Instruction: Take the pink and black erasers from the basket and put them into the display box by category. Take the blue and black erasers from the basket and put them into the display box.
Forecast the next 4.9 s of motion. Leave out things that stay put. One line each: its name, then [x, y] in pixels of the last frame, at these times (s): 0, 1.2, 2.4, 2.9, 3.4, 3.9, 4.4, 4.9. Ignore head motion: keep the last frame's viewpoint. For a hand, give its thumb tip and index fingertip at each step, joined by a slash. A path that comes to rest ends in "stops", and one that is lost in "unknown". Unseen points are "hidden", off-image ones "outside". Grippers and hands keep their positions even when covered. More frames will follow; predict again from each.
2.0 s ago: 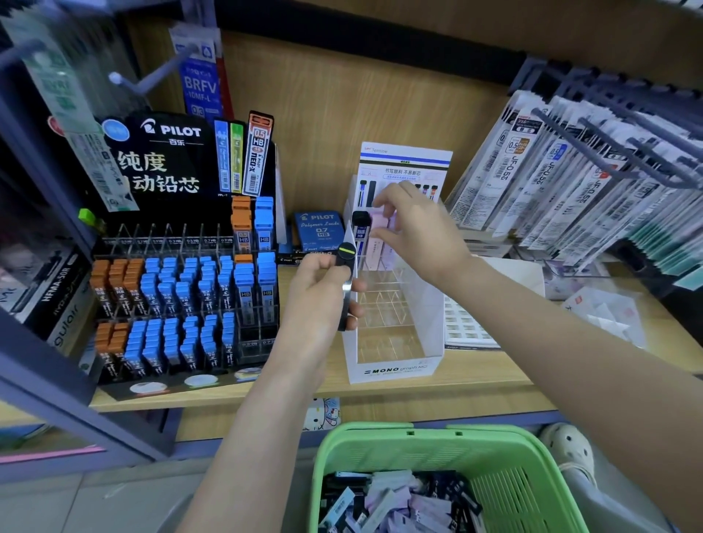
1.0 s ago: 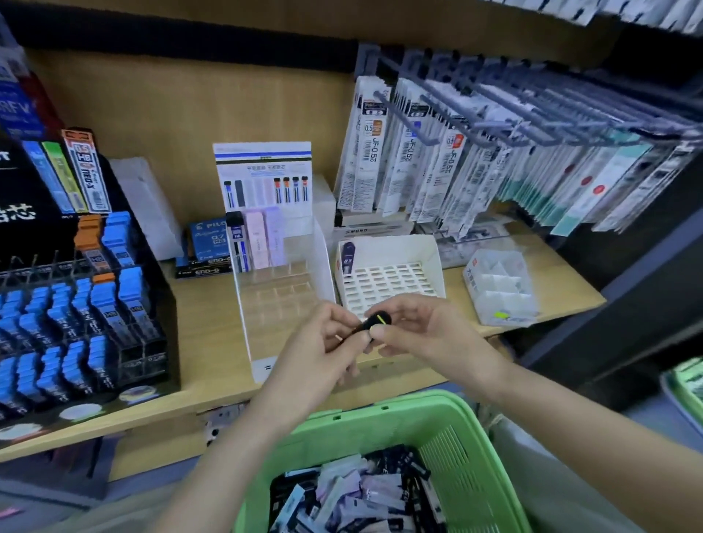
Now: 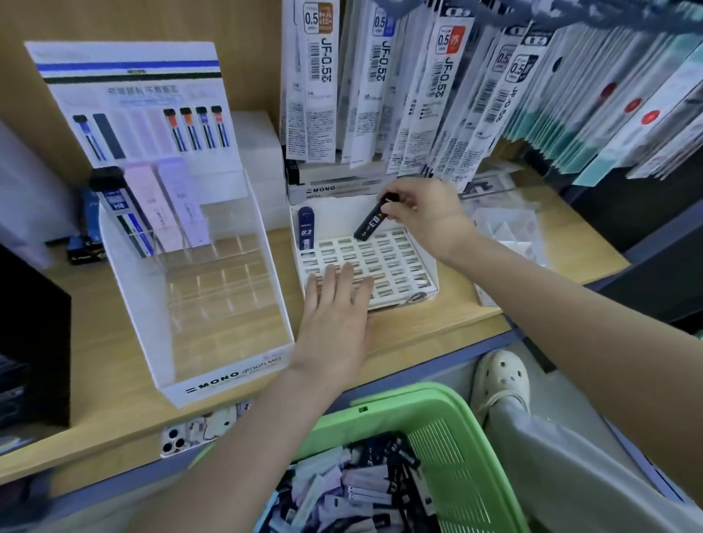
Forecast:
pale pink lead case: hidden hidden hidden [345, 493] [338, 495] [329, 502] [319, 491] [316, 481]
lavender lead case: hidden hidden hidden hidden hidden [368, 496] [351, 515] [344, 522]
blue and white striped lead case: hidden hidden [342, 527] [332, 492] [326, 499] [318, 505] [304, 493] [301, 481]
left hand: [369, 303]/[370, 261] [374, 423]/[367, 413] outside/[332, 532] [346, 499]/[344, 497] [339, 513]/[344, 508] [328, 520]/[330, 504] [329, 509]/[337, 500] [338, 491]/[310, 488]
right hand: [386, 204]/[378, 198] [440, 318]/[434, 313] [388, 521]/[400, 516] [351, 513]/[356, 504] [373, 514]/[372, 459] [376, 510]/[381, 506] [353, 527]/[360, 523] outside/[342, 505]

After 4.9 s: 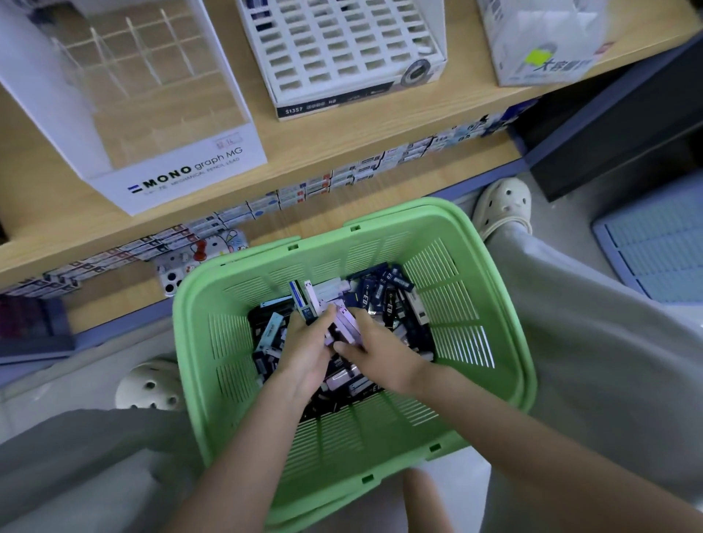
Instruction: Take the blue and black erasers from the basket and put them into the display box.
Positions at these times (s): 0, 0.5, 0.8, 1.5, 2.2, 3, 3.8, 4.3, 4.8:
black lead case with yellow-green mark: hidden hidden hidden [328, 299] outside outside outside outside outside
pink lead case: [349, 324] [366, 330] [399, 328] [388, 326] outside outside outside outside outside
pale pink lead case: [314, 300] [306, 291] [301, 308] [262, 297] [120, 45] outside outside outside outside
lavender lead case: [343, 327] [348, 323] [345, 349] [303, 387] [212, 220] [200, 75] [233, 81] [226, 116] [167, 125]
lavender lead case: hidden hidden [334, 350] [307, 318] [237, 235] [225, 86] [258, 101] [251, 126] [194, 135]
blue and white striped lead case: [300, 301] [281, 288] hidden hidden hidden hidden hidden hidden hidden
left hand: [336, 305]/[310, 308] [327, 296]/[329, 296] [332, 313]/[333, 313] [334, 288]/[336, 306] [240, 44]/[252, 72] outside outside outside outside
right hand: [335, 340]/[340, 315] [359, 350]/[360, 349] [390, 340]/[390, 340] [341, 323]/[342, 347] outside outside outside outside outside

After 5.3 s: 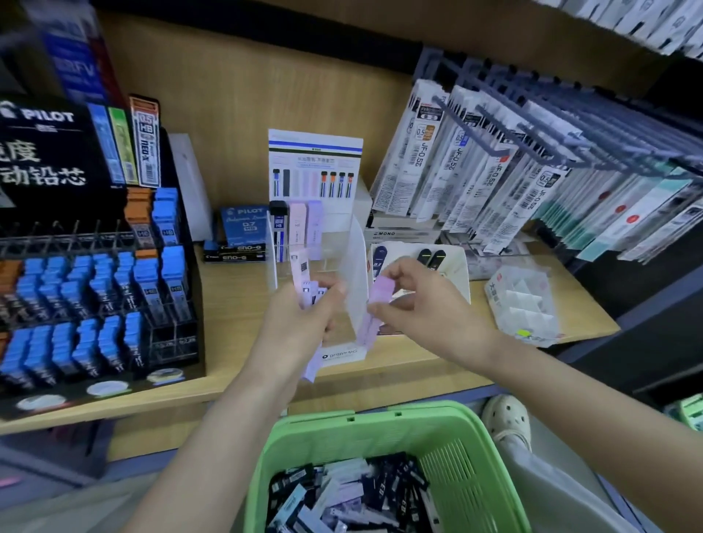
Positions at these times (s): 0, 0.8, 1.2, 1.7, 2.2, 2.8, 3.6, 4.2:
pink lead case: [375, 311] [299, 232] [293, 231] stops
pale pink lead case: [301, 275] [216, 262] [191, 265] [240, 264] [263, 263] [270, 271] [240, 274] [265, 292]
lavender lead case: [313, 360] [232, 334] [226, 314] [262, 341] [313, 303] [298, 320] [309, 226] [292, 221]
lavender lead case: hidden hidden hidden hidden [278, 315] [276, 300] [261, 328] [271, 340]
left hand: [343, 280]/[346, 285] [261, 254]/[264, 268] [227, 236]/[244, 261] [274, 247]/[280, 263] [317, 281]/[322, 271] [319, 283]/[321, 295] [272, 280]/[285, 292] [299, 304]/[301, 315]
right hand: [366, 303]/[374, 291] [308, 225]/[305, 215] [281, 232]/[288, 238] [272, 330]/[270, 329] [314, 321]/[322, 306] [307, 311]/[313, 278] [328, 213]/[328, 205] [289, 242]/[287, 240]

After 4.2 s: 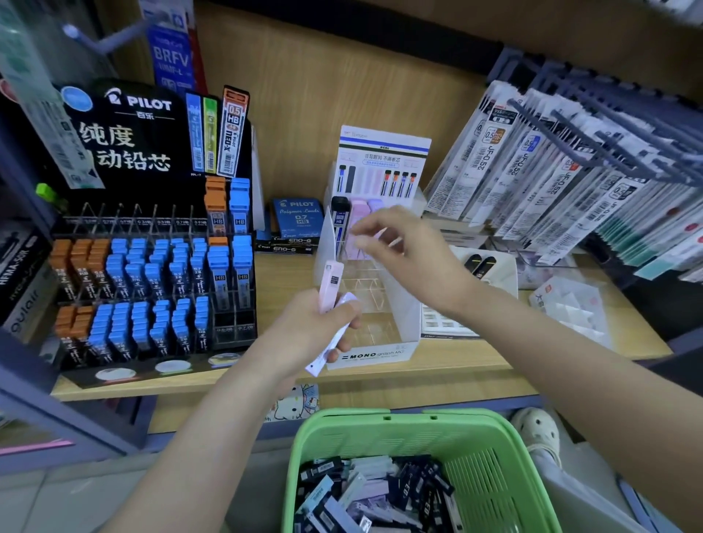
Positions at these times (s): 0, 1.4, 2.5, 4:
pale pink lead case: [330, 287] [417, 230] [358, 225] [358, 225]
lavender lead case: [332, 335] [337, 321] [342, 280] [378, 232]
left hand: [360, 301]/[362, 312] [344, 290]/[346, 284] [344, 288]/[357, 265] [348, 285]/[351, 253]
right hand: [353, 239]/[351, 237] [437, 219]/[437, 211] [356, 243]/[354, 267] [390, 215]/[381, 204]

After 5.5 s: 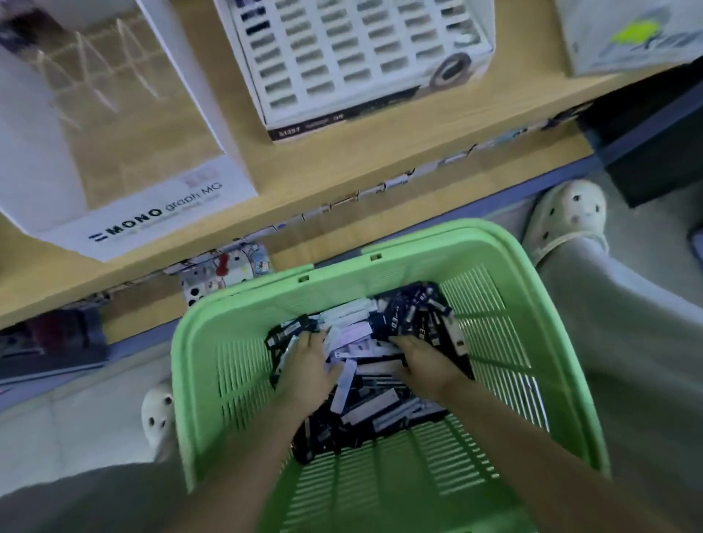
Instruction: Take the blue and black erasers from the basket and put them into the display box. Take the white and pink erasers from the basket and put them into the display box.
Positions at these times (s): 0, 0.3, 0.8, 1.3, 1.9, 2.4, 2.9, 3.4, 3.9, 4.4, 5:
navy blue lead case: hidden hidden hidden hidden hidden hidden [383, 327] [348, 356] hidden outside outside
bunch of navy and lavender lead cases: hidden [376, 359] [362, 347] [312, 360] [316, 363] [326, 359] [367, 351] [341, 363] [186, 322] [52, 75] [30, 58]
left hand: [341, 357]/[325, 324] [347, 353]/[335, 347] [360, 333]/[363, 347] [322, 331]/[331, 339] [327, 340]/[333, 345] [341, 342]/[346, 358] [366, 326]/[363, 332] [348, 328]/[360, 335] [190, 234]/[219, 272] outside outside
right hand: [393, 363]/[388, 329] [387, 372]/[391, 355] [367, 361]/[360, 366] [392, 324]/[413, 296] [376, 311]/[397, 309] [386, 316]/[399, 315] [376, 333]/[371, 336] [351, 336]/[345, 341] [405, 241]/[410, 192] outside outside

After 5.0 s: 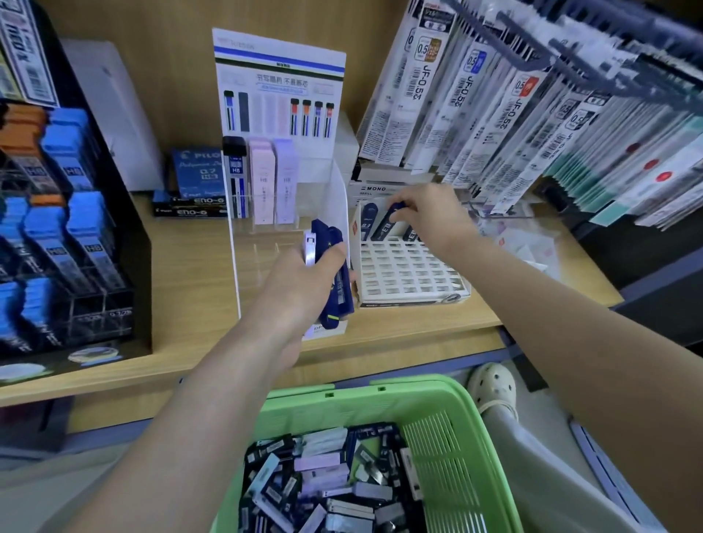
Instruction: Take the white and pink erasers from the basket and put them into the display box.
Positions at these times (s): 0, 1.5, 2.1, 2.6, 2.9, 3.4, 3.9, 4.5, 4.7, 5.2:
navy blue lead case: hidden [365, 282] [391, 249] [431, 207] [412, 221] [407, 228] [407, 226] [405, 229] [411, 230] [411, 230]
left hand: [344, 238]/[343, 249] [351, 250]/[357, 257] [353, 244]/[346, 250] [348, 245]/[340, 253] [344, 243]/[338, 250] [359, 244]/[353, 253] [358, 246]/[355, 260] [362, 248]/[358, 264] [362, 239]/[363, 251] [330, 222]/[336, 244]
right hand: [397, 211]/[387, 208] [351, 283]/[350, 241] [387, 259]/[394, 225] [445, 201]/[446, 195] [422, 213]/[418, 206] [420, 215]/[403, 216] [417, 207]/[412, 200] [414, 213]/[410, 206] [407, 212]/[403, 201] [340, 294]/[351, 293]

